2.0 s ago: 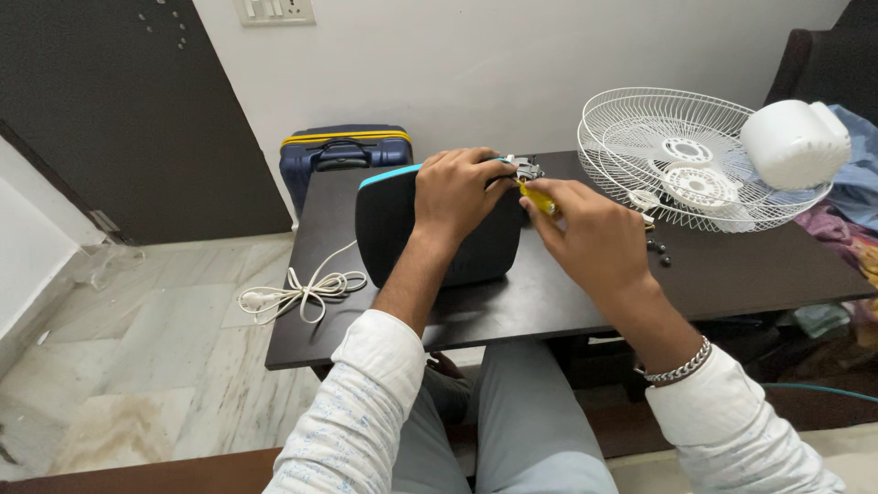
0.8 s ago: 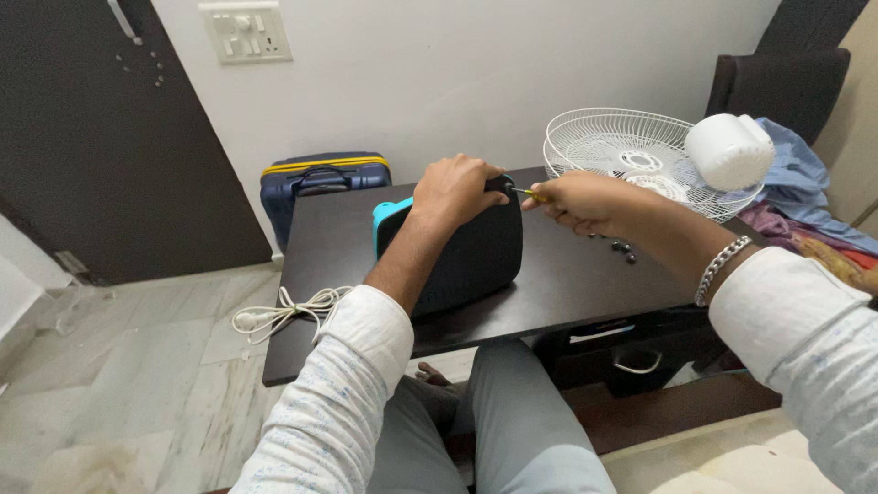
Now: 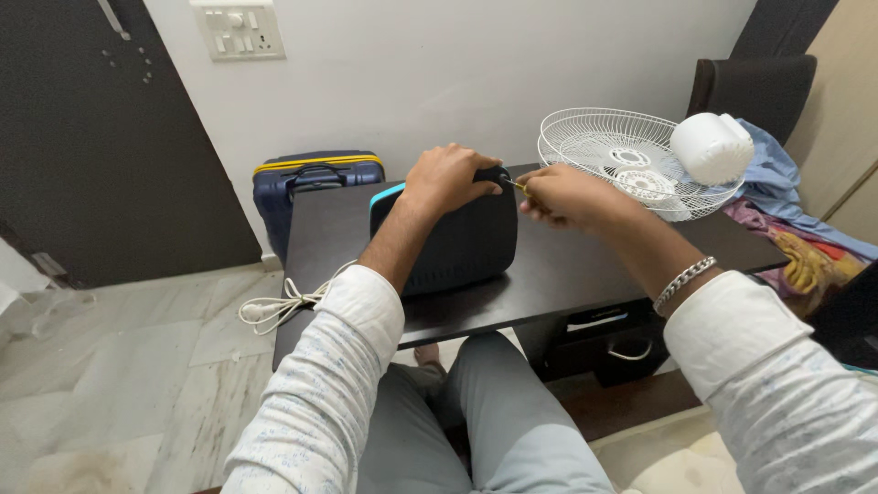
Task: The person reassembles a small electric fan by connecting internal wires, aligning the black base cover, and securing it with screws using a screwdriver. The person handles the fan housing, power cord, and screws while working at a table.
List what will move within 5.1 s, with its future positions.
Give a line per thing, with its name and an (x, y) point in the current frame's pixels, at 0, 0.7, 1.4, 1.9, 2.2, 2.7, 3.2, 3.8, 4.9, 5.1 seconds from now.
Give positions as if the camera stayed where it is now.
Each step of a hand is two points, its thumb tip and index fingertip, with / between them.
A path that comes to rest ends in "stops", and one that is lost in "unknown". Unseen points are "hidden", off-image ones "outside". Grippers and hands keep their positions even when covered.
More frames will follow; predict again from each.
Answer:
yellow-handled screwdriver: (523, 189) (510, 191) (545, 187) (512, 197) (510, 195) (502, 189) (507, 190) (514, 192) (521, 193) (511, 187)
left hand: (495, 193)/(498, 164) (492, 197)/(495, 167) (491, 194)/(496, 176) (486, 192)/(483, 176) (490, 190)/(483, 175) stops
right hand: (529, 186)/(516, 192) (521, 198)/(521, 200) (538, 194)/(537, 176) (507, 199)/(509, 188) (508, 195)/(510, 197) (505, 190)/(503, 198) (502, 199)/(514, 199) (522, 185)/(495, 197) (518, 186)/(506, 201) (514, 186)/(505, 206)

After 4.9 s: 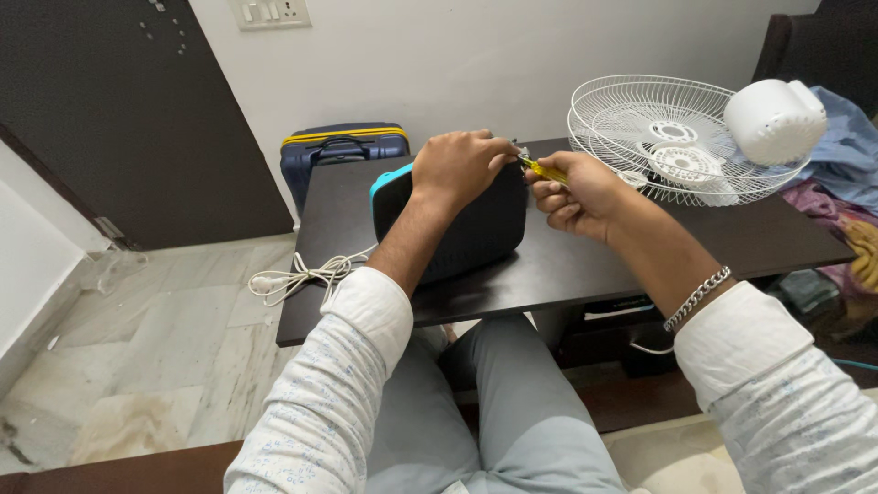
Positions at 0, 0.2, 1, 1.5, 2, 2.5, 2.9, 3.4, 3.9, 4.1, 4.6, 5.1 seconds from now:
black and teal fan base: (453, 222) (451, 221) (450, 219) (451, 221) (448, 220) (449, 219) (443, 214) (442, 210) stops
yellow-handled screwdriver: (542, 170) (531, 163) (538, 165) (530, 163) (523, 160) (533, 165) (569, 141) (540, 133) (535, 137) stops
left hand: (508, 156)/(511, 154) (510, 157)/(509, 151) (510, 154)/(501, 152) (512, 154)/(505, 153) (511, 160)/(511, 144) (512, 159)/(508, 144) (504, 157)/(501, 145) (492, 151)/(495, 137) (491, 169)/(493, 122) (495, 166)/(494, 133) stops
right hand: (539, 162)/(525, 178) (535, 163)/(525, 184) (540, 159)/(520, 157) (528, 173)/(523, 154) (530, 166)/(539, 165) (532, 171)/(531, 156) (555, 159)/(569, 170) (503, 152)/(525, 153) (505, 163)/(517, 158) (505, 169)/(509, 161) (506, 161)/(510, 157) (503, 160)/(504, 158)

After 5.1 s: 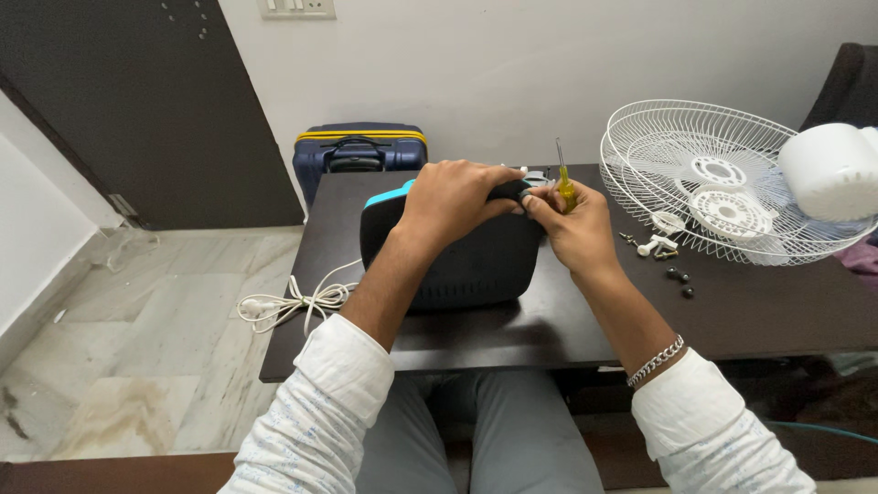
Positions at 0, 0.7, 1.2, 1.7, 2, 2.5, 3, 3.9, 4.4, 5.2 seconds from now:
left hand: (518, 209)/(518, 172) (519, 209)/(520, 169) (521, 209)/(517, 172) (517, 201)/(516, 179) (518, 198)/(512, 179) (516, 199)/(511, 188) (510, 200)/(520, 184) (511, 205)/(512, 187) (512, 203)/(509, 192) (511, 208)/(525, 182)
right hand: (528, 200)/(529, 197) (528, 208)/(528, 199) (529, 204)/(531, 199) (527, 193)/(530, 193) (528, 192)/(539, 197) (530, 196)/(533, 185) (526, 196)/(544, 210) (527, 200)/(545, 217) (530, 204)/(550, 223) (525, 199)/(528, 190)

